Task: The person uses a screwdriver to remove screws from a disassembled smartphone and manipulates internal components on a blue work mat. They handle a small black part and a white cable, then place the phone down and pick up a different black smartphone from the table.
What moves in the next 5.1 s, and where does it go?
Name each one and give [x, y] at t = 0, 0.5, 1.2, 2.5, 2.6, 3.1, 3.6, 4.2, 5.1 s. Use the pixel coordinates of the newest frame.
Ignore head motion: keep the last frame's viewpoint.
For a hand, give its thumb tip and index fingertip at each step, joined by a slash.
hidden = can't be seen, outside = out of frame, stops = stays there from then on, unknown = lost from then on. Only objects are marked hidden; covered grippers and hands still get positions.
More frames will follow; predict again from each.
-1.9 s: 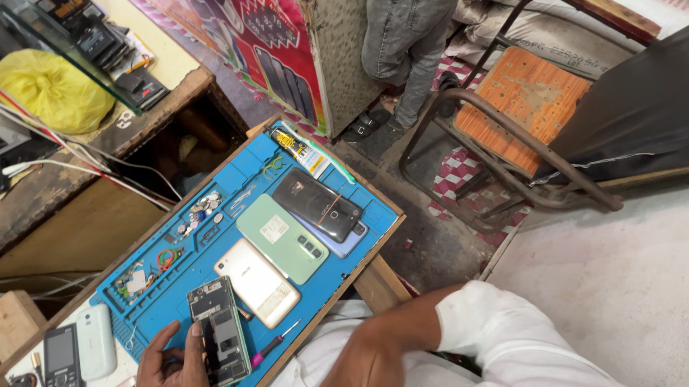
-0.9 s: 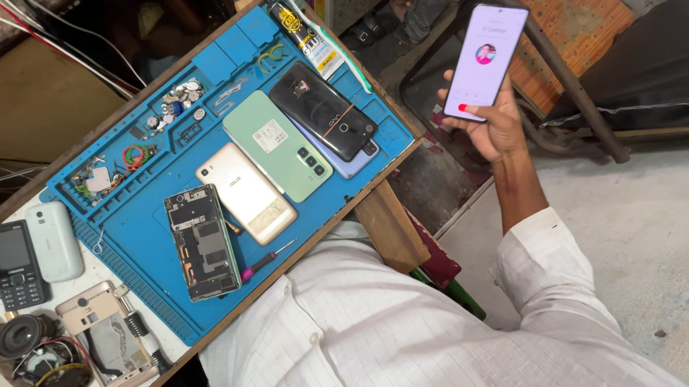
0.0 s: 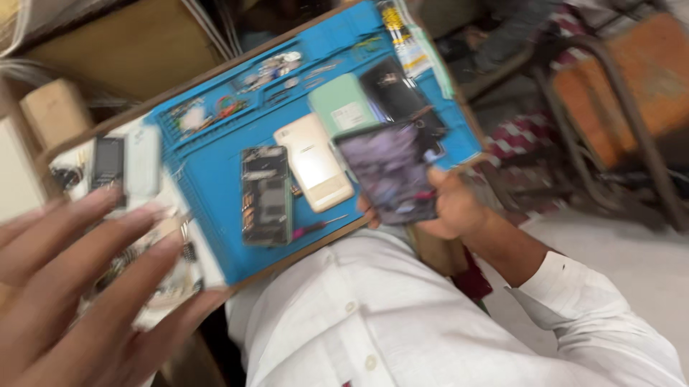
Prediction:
black touchscreen smartphone: [388, 174] [227, 291] outside outside outside stops
disassembled green-edged smartphone: [266, 196] [266, 196] [266, 196] [266, 196] [266, 196] [276, 186] [250, 178] [238, 191] [221, 195]
copper precision screwdriver: [295, 186] [295, 186] [295, 186] [295, 186] [295, 186] [295, 186] [295, 186] [303, 171] [316, 167]
left hand: [218, 277]/[193, 219] [247, 300]/[246, 295] outside outside/[42, 368] [123, 332]/[93, 299] [316, 215]/[278, 152] [286, 193]/[246, 164] [281, 189]/[271, 177] [287, 201]/[281, 191]
right hand: [442, 165]/[371, 166] [282, 275]/[263, 260] [335, 247]/[300, 227] [345, 250]/[322, 240] [350, 234]/[336, 228] [373, 175]/[373, 166] [309, 204]/[316, 182] [334, 176]/[341, 170] [306, 176]/[300, 180]

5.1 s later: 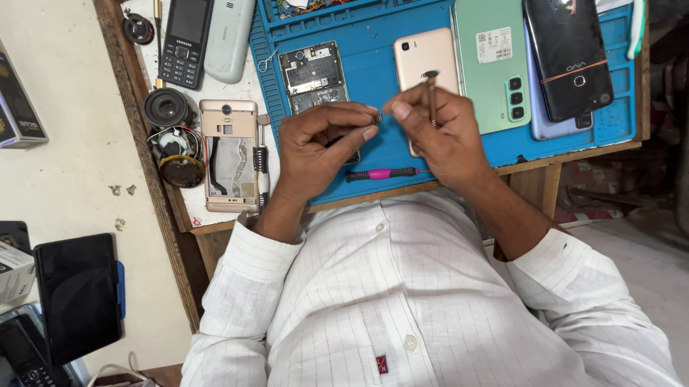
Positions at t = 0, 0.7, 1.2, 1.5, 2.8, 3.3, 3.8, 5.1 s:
copper precision screwdriver: [432, 102] [426, 114] [426, 113] [428, 114] [428, 122] [417, 123] [434, 83] [451, 85]
small black phone component: [379, 116] [383, 127] [382, 127] [381, 130] [378, 131] [367, 134] [382, 104] [398, 95]
left hand: [369, 131]/[367, 117] [377, 141]/[374, 127] [373, 143]/[370, 132] [382, 145]/[373, 127] unknown
right hand: [400, 108]/[389, 110] [392, 133]/[389, 130] [392, 132]/[388, 129] [390, 130]/[388, 131] [390, 131]/[386, 134] [380, 132]/[376, 133] [394, 100]/[390, 108] [414, 99]/[407, 99]

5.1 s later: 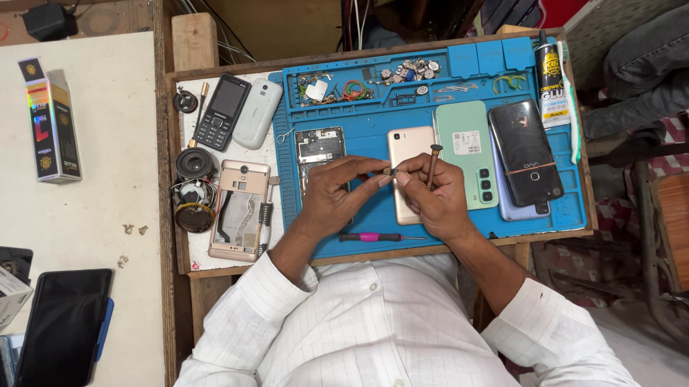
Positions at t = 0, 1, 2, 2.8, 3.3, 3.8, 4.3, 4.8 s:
copper precision screwdriver: [433, 168] [427, 170] [429, 172] [367, 249] [301, 333] [394, 228] [450, 166] [422, 179]
small black phone component: [390, 171] [390, 177] [388, 176] hidden hidden hidden [364, 161] [375, 172]
right hand: [403, 176]/[398, 175] [402, 178]/[397, 180] [398, 179]/[395, 176] [324, 140]/[319, 121] [264, 305]/[247, 301] [281, 315]/[270, 310] [429, 151]/[400, 160] [390, 185]/[384, 166]

